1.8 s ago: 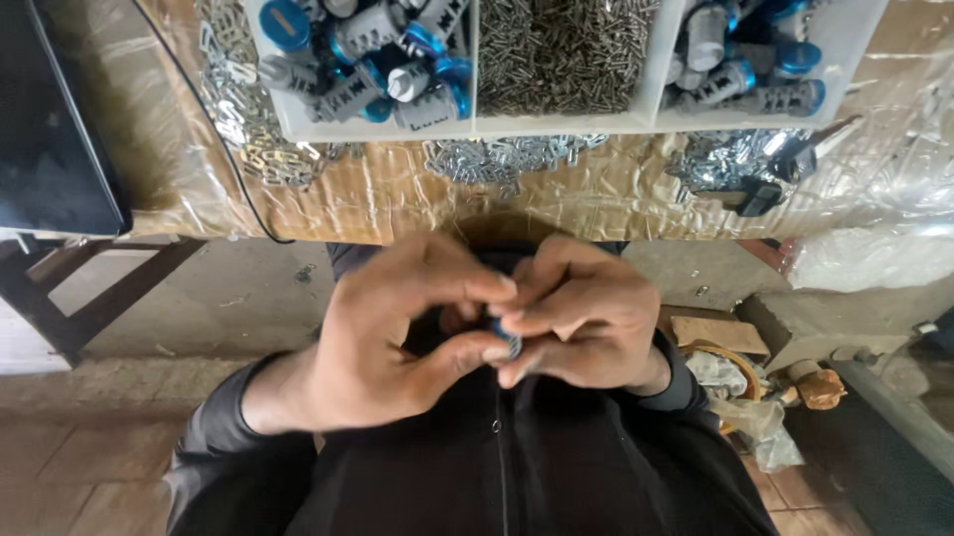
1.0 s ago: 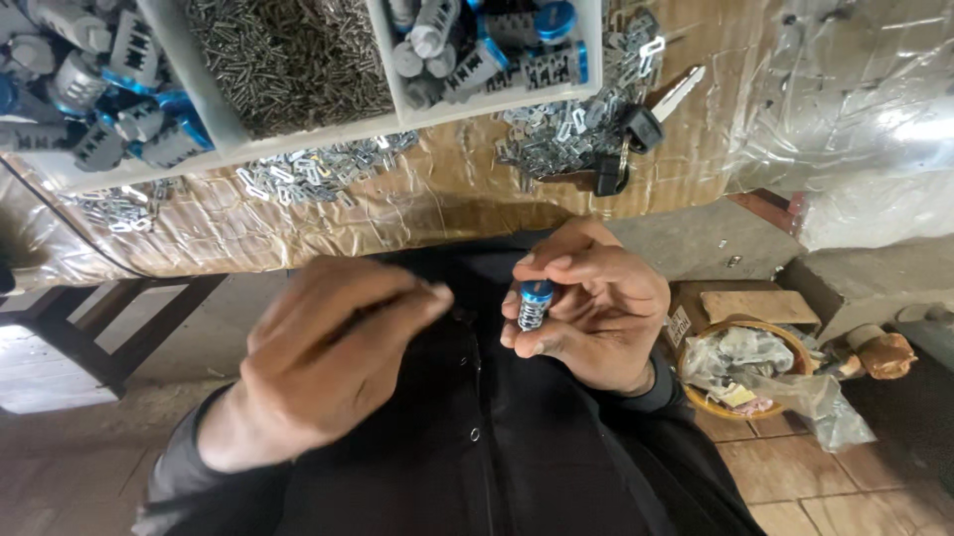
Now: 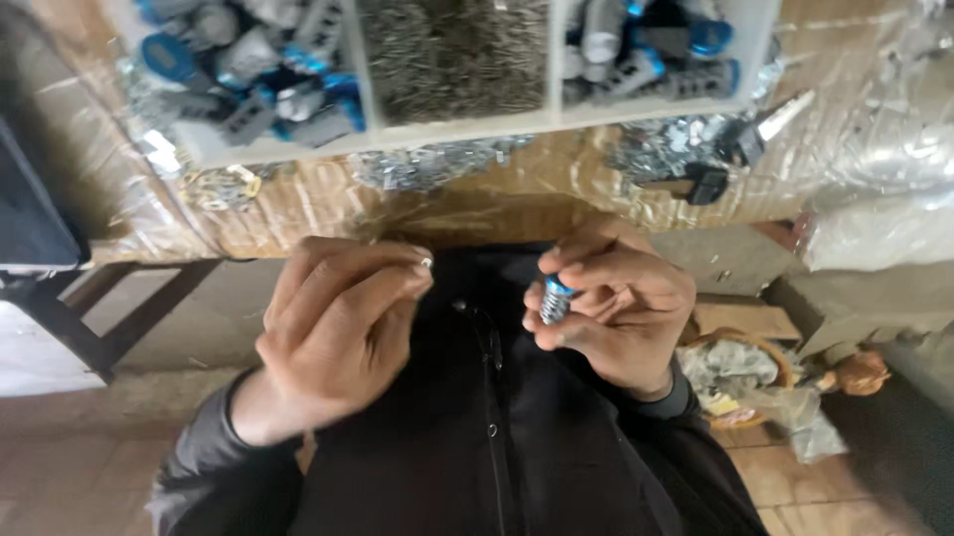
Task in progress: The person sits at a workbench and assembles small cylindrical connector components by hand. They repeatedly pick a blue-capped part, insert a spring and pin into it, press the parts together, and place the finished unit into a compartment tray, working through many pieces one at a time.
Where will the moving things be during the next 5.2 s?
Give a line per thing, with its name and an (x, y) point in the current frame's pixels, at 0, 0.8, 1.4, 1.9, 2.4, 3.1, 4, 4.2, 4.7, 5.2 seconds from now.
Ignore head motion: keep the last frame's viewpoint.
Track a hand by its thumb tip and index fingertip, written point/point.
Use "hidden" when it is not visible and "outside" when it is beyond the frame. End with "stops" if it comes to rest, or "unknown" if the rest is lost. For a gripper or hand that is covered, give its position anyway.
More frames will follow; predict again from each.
blue-capped grey lock cylinder: (555, 299) (550, 339) (581, 304) (479, 320) (459, 317) (552, 329) (792, 309) (729, 281) (435, 342) hidden
bunch of black-headed keys: (726, 162) (726, 162) (726, 162) (726, 162) (726, 162) (726, 162) (745, 156) (616, 339) (329, 382) hidden
left hand: (436, 238)/(437, 231) (531, 345)/(538, 280) (568, 317)/(594, 315) (427, 323)/(398, 328) (422, 334)/(418, 328) (439, 269)/(445, 269) (708, 190)/(728, 147) (601, 302)/(591, 293) (392, 368)/(393, 350) outside
right hand: (540, 333)/(563, 276) (553, 377)/(558, 320) (575, 341)/(602, 278) (495, 349)/(496, 292) (478, 349)/(482, 294) (557, 367)/(565, 305) (807, 331)/(822, 293) (743, 286)/(763, 274) (457, 336)/(456, 301) (616, 86)/(622, 50)

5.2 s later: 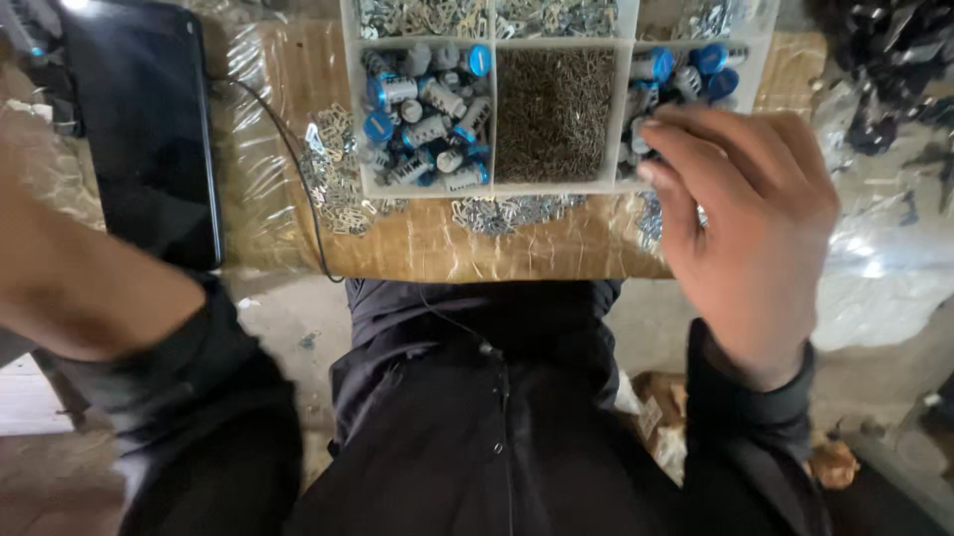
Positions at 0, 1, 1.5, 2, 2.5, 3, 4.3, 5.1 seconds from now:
blue-capped grey lock cylinder: hidden (642, 98) (619, 125) (640, 99) (632, 119) (620, 121) (623, 126) (629, 144)
left hand: (235, 134)/(209, 82) (566, 121)/(561, 102) (597, 128)/(591, 102) (673, 77)/(660, 18) (589, 136)/(585, 120) (615, 137)/(592, 114) (622, 153)/(610, 118) (583, 142)/(584, 127)
right hand: (646, 168)/(653, 145) (638, 135)/(664, 54) (621, 152)/(649, 84) (621, 100)/(653, 56) (626, 145)/(655, 89) (622, 142)/(639, 113) (623, 151)/(647, 93) (619, 176)/(647, 117)

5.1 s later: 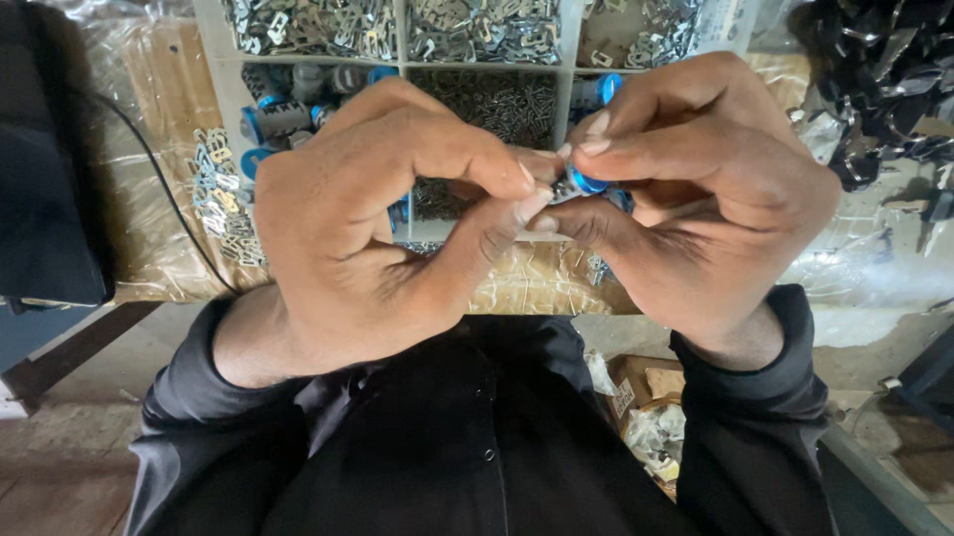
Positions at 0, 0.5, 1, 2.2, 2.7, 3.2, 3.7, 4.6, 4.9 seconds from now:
blue-capped grey lock cylinder: (575, 182) (559, 207) (613, 117) (592, 163) (591, 166) (580, 193) (609, 178) (582, 364) (569, 414)
left hand: (514, 187)/(510, 175) (503, 219)/(480, 226) (528, 124)/(546, 99) (527, 150)/(514, 131) (516, 174)/(517, 135) (528, 196)/(501, 178) (465, 264)/(469, 194) (609, 280)/(633, 252) (544, 304)/(562, 292)
right hand: (565, 216)/(596, 153) (529, 211)/(565, 181) (585, 159)/(650, 85) (579, 193)/(636, 128) (582, 201)/(632, 139) (570, 199)/(616, 168) (585, 216)/(640, 143) (563, 383)/(603, 359) (549, 425)/(588, 408)

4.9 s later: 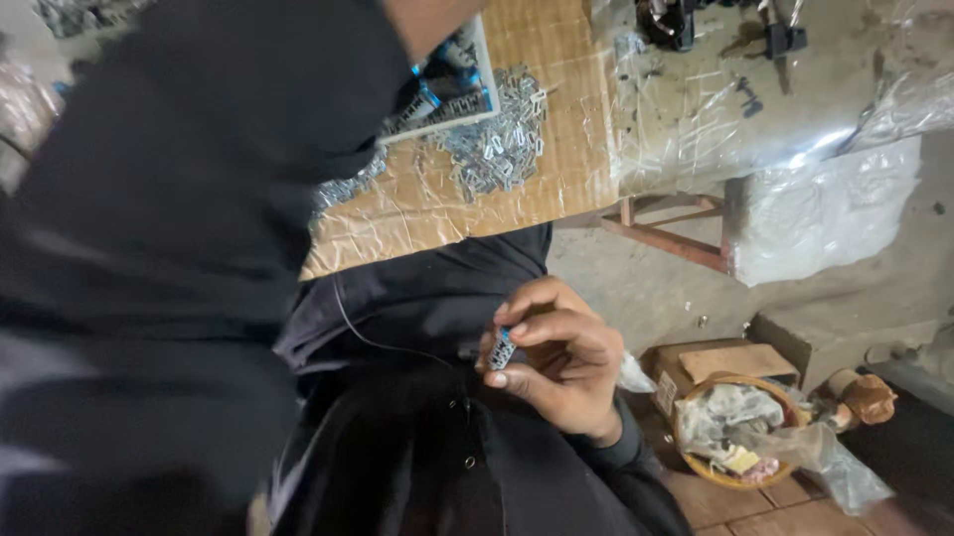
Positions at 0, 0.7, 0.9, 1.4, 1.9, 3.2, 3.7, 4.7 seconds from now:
blue-capped grey lock cylinder: (502, 348) (686, 247) (636, 163) (606, 262) (542, 296) (481, 319) (457, 315) (461, 323)
left hand: (416, 226)/(420, 203) (483, 310)/(487, 287) (490, 251)/(500, 224) (439, 230)/(432, 168) (465, 235)/(438, 165) (414, 269)/(409, 249) (431, 311)/(419, 293) (379, 279)/(381, 249)
right hand: (492, 368)/(513, 333) (661, 267)/(727, 207) (612, 201)/(666, 150) (586, 290)/(635, 217) (529, 339)/(555, 285) (473, 356)/(495, 294) (462, 348)/(464, 290) (462, 351)/(463, 297)

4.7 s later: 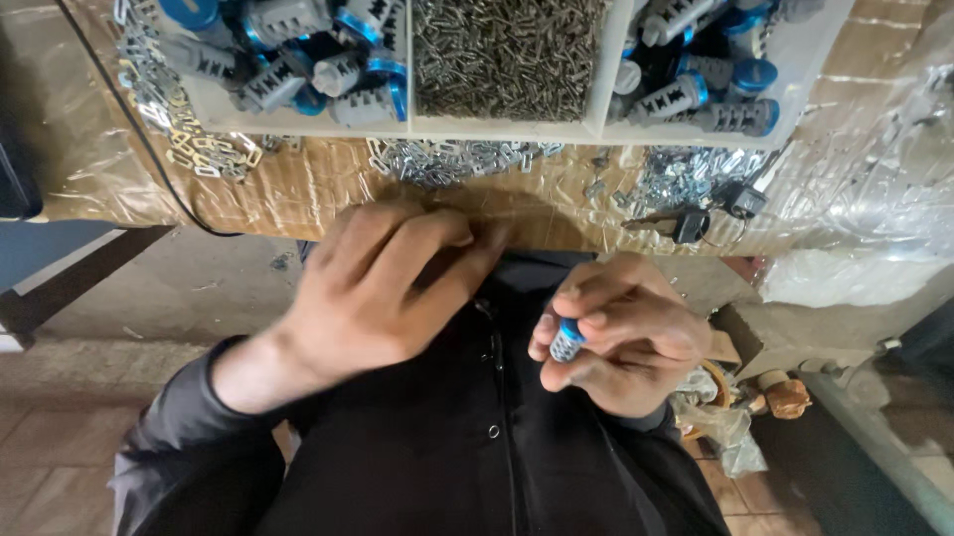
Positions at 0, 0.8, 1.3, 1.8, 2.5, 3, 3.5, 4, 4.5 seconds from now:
blue-capped grey lock cylinder: (566, 341) (534, 313) (531, 317) (556, 323) (527, 312) (505, 351) (565, 333) (455, 345) (488, 336)
left hand: (477, 256)/(500, 230) (506, 323)/(510, 319) (494, 284)/(506, 258) (446, 238)/(447, 243) (479, 317)/(500, 306) (514, 370)/(520, 327) (510, 262)/(516, 256) (436, 372)/(436, 350) (349, 221)/(333, 192)
right hand: (554, 367)/(582, 317) (533, 345)/(554, 291) (519, 353)/(535, 302) (546, 355)/(571, 305) (516, 347)/(543, 288) (499, 388)/(504, 331) (547, 366)/(580, 316) (456, 380)/(460, 332) (478, 375)/(493, 311)

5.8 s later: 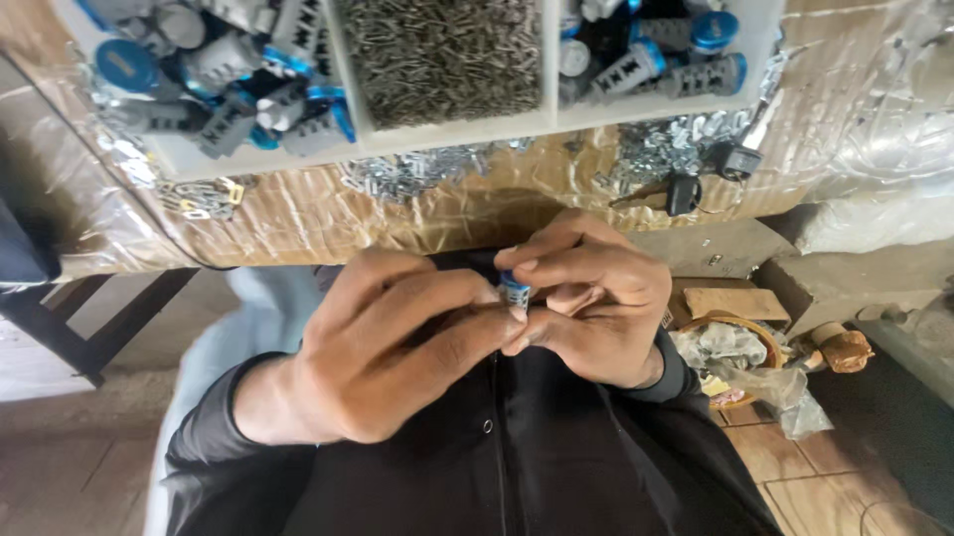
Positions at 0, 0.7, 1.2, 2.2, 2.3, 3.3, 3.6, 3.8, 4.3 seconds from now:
blue-capped grey lock cylinder: (514, 295) (546, 300) (553, 330) (478, 331) (477, 346) hidden hidden hidden hidden
bunch of black-headed keys: (711, 177) (711, 177) (711, 177) (454, 358) (402, 403) hidden hidden hidden hidden
left hand: (475, 328)/(490, 317) (489, 304)/(490, 299) (520, 345)/(524, 297) (415, 351)/(424, 329) (404, 377)/(427, 341) (361, 16)/(365, 9) outside (441, 0)/outside outside
right hand: (516, 329)/(526, 273) (541, 337)/(561, 270) (576, 362)/(580, 309) (499, 320)/(507, 304) (503, 340)/(514, 320) outside outside outside (580, 39)/outside

